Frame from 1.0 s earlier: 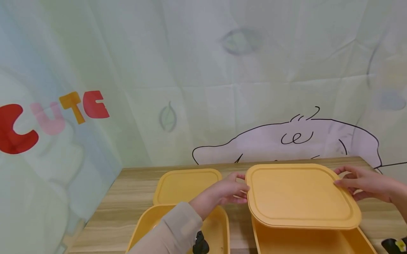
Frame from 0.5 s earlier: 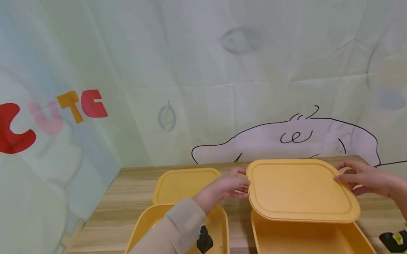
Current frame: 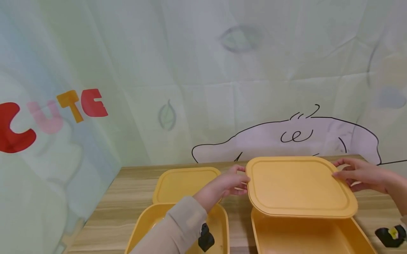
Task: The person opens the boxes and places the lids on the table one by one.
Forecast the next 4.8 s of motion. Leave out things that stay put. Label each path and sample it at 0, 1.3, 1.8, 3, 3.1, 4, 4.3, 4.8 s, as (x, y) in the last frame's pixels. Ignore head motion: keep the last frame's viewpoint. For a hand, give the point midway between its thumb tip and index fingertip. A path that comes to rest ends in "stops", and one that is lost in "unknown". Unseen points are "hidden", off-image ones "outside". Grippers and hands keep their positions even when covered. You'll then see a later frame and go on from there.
yellow plastic lid: (300, 186) (293, 178) (290, 175) (284, 172) (284, 172) (280, 171) stops
left hand: (242, 174) (238, 169) (237, 168) (234, 165) stops
right hand: (320, 171) (312, 165) (308, 163) (303, 159) (302, 159) (299, 160) stops

